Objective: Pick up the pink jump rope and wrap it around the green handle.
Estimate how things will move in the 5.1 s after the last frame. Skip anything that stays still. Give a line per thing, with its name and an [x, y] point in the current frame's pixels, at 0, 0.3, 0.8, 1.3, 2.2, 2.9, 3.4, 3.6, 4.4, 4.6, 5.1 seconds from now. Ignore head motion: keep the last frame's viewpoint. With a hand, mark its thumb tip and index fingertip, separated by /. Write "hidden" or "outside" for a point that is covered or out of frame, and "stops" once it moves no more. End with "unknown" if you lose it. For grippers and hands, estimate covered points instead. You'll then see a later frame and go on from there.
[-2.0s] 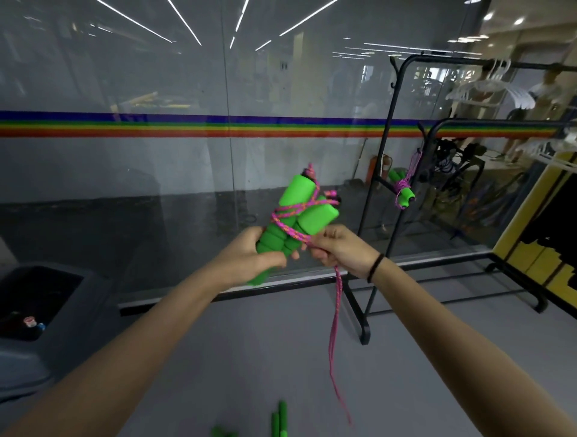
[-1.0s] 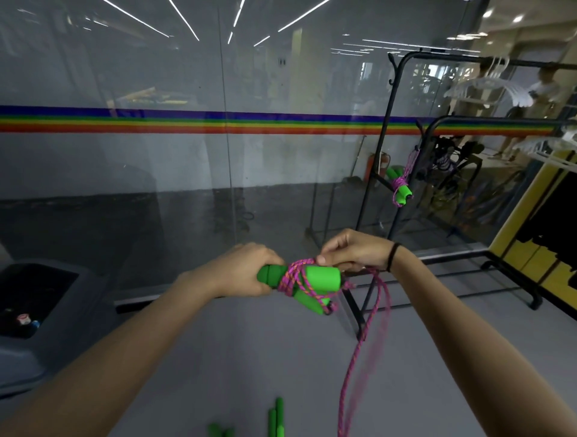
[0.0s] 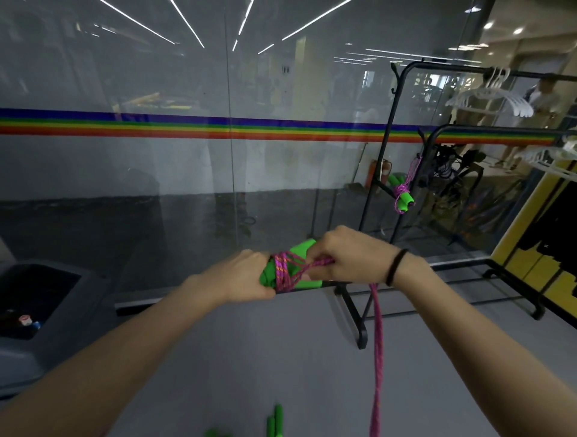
pink jump rope with green handles: [285, 271] [298, 282] [271, 235] [306, 318] [284, 294] [273, 245] [283, 252] [284, 249] [294, 245] [290, 245] [284, 235]
left hand: [274, 291]/[269, 275] [279, 312]/[283, 298] [280, 264]/[270, 257] [297, 312]/[289, 304] [272, 302]/[266, 291] [283, 271]/[270, 268] [287, 272]/[269, 264] [291, 272]/[272, 256] [312, 270]/[308, 261] [313, 265]/[304, 257] [305, 254]/[295, 238]
right hand: [298, 273]/[301, 269] [306, 245]/[308, 249] [298, 273]/[302, 291] [287, 289]/[289, 281] [292, 277]/[296, 273] [300, 260]/[308, 278] [300, 259]/[298, 259] [296, 252]/[302, 250] [308, 241]/[319, 256] [312, 234]/[319, 244] [327, 238]/[335, 255]

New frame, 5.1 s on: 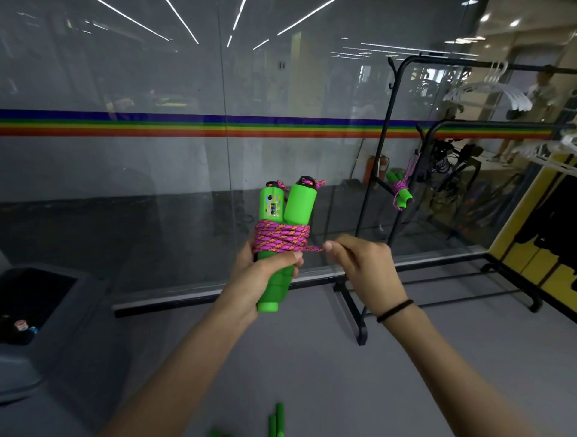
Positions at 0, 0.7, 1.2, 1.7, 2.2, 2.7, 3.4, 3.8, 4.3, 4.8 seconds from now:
pink jump rope with green handles: [281, 238] [288, 243] [288, 253] [278, 264] [276, 269] [279, 289] [275, 291] [273, 286] [280, 282] [267, 311]
left hand: [303, 258]/[293, 241] [316, 265]/[311, 254] [310, 270]/[294, 245] [299, 278]/[293, 261] [293, 283]/[288, 269] [295, 299]/[303, 304] [287, 301]/[287, 290] [294, 300]/[284, 284] [294, 303]/[282, 276] [291, 325]/[275, 300]
right hand: [326, 241]/[334, 257] [315, 243]/[310, 237] [312, 261]/[314, 248] [299, 266]/[298, 252] [296, 277]/[305, 271] [294, 290]/[301, 282] [290, 289]/[292, 285] [291, 282]/[294, 280] [312, 254]/[306, 263] [291, 287]/[288, 294]

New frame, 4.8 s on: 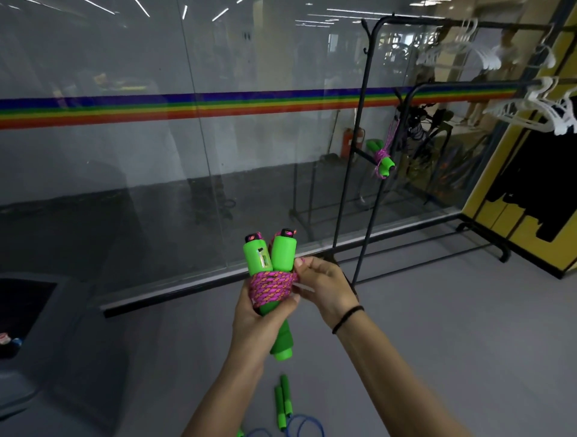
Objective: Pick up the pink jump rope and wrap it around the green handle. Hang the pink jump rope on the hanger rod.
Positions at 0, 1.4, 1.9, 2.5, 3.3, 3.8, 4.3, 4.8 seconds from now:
pink jump rope with green handles: [272, 287] [312, 266] [402, 182] [388, 130] [386, 108] [386, 117] [388, 124] [388, 124]
left hand: [299, 297]/[279, 276] [328, 289]/[328, 274] [387, 170]/[377, 159] [382, 120]/[388, 115] [395, 98]/[400, 94] [386, 116]/[391, 109] [340, 179]/[346, 178] [267, 290]/[277, 282]
right hand: [293, 261]/[291, 269] [338, 234]/[340, 242] [383, 159]/[385, 160] [387, 119]/[390, 117] [404, 97]/[402, 94] [396, 111]/[402, 102] [359, 178]/[357, 181] [297, 264]/[298, 270]

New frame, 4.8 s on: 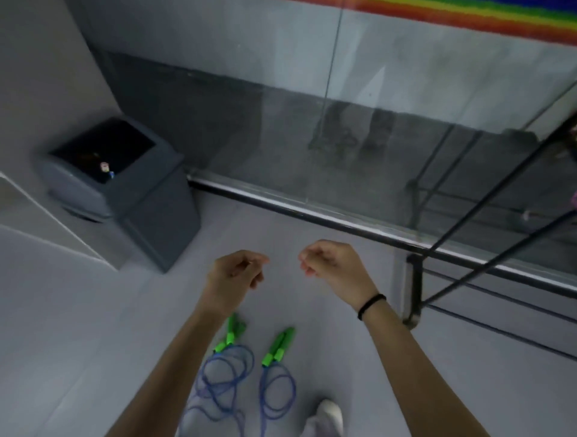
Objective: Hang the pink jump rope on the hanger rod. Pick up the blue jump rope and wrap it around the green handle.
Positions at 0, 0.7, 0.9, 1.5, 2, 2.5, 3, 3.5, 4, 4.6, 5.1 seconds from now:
blue jump rope with green handles: [275, 359] [275, 359] [270, 354] [281, 348] [255, 315] [255, 256] [280, 181] [269, 202] [255, 99] [270, 202] [310, 213]
left hand: [253, 263]/[266, 262] [200, 342]/[205, 345] [212, 348]/[218, 349] [209, 352]/[214, 356] [211, 328]/[212, 321] [196, 225]/[195, 208] [254, 195]/[206, 96] [186, 232]/[193, 178] [206, 132]/[216, 96] [186, 216]/[220, 178] [197, 268]/[274, 215]
right hand: [304, 257]/[302, 265] [251, 351]/[244, 356] [261, 357]/[267, 355] [266, 356]/[276, 352] [239, 334]/[246, 327] [206, 340]/[234, 290] [225, 268]/[256, 212] [178, 183]/[197, 205] [286, 212]/[286, 201] [194, 175]/[215, 155] [210, 123]/[240, 129]

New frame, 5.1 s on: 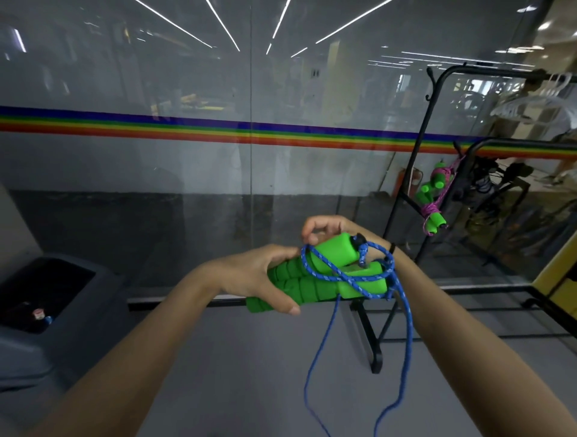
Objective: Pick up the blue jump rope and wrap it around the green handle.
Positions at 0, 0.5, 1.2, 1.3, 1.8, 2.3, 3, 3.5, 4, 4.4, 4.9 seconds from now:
blue jump rope with green handles: [323, 275] [314, 280] [307, 223] [301, 235] [328, 320] [303, 240] [330, 275] [307, 275] [319, 254] [291, 260] [332, 303]
left hand: [297, 314]/[320, 277] [290, 309]/[305, 276] [312, 259]/[308, 243] [301, 264]/[285, 253] [291, 338]/[312, 321] [308, 273]/[297, 255] [311, 304]/[320, 267] [292, 295]/[299, 258] [317, 291]/[315, 253] [285, 282]/[272, 250] [310, 326]/[335, 277]
right hand: [305, 245]/[298, 243] [310, 259]/[312, 269] [310, 240]/[314, 273] [309, 257]/[313, 278] [329, 258]/[329, 255] [321, 280]/[327, 302] [324, 287]/[323, 287] [324, 294]/[328, 298] [330, 263]/[327, 278] [321, 305]/[331, 314] [331, 264]/[335, 267]

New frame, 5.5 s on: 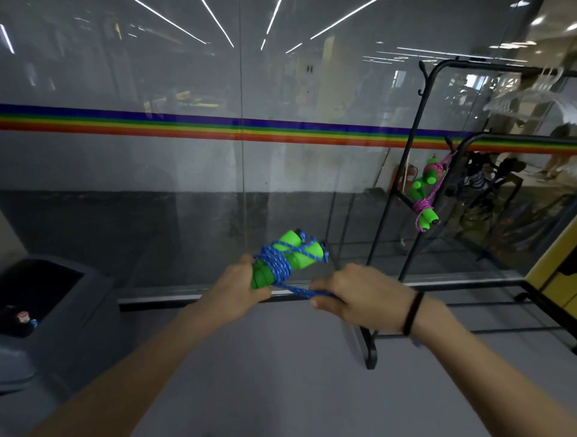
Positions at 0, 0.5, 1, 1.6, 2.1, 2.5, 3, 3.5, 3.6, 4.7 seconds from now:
blue jump rope with green handles: [276, 263] [276, 269] [328, 329] [268, 247] [318, 299] [312, 260] [297, 236] [298, 227] [295, 232] [295, 256]
left hand: [267, 287]/[258, 270] [273, 294]/[262, 291] [295, 349]/[294, 339] [278, 272]/[275, 276] [287, 305]/[291, 289] [330, 287]/[307, 277] [327, 281]/[301, 249] [323, 268]/[289, 240] [316, 273]/[285, 245] [301, 300]/[295, 301]
right hand: [305, 295]/[308, 294] [339, 287]/[346, 291] [306, 253]/[304, 254] [315, 289]/[317, 309] [309, 294]/[322, 287] [311, 254]/[321, 250] [315, 248]/[305, 236] [304, 237]/[312, 221] [301, 241]/[310, 232] [311, 266]/[317, 261]

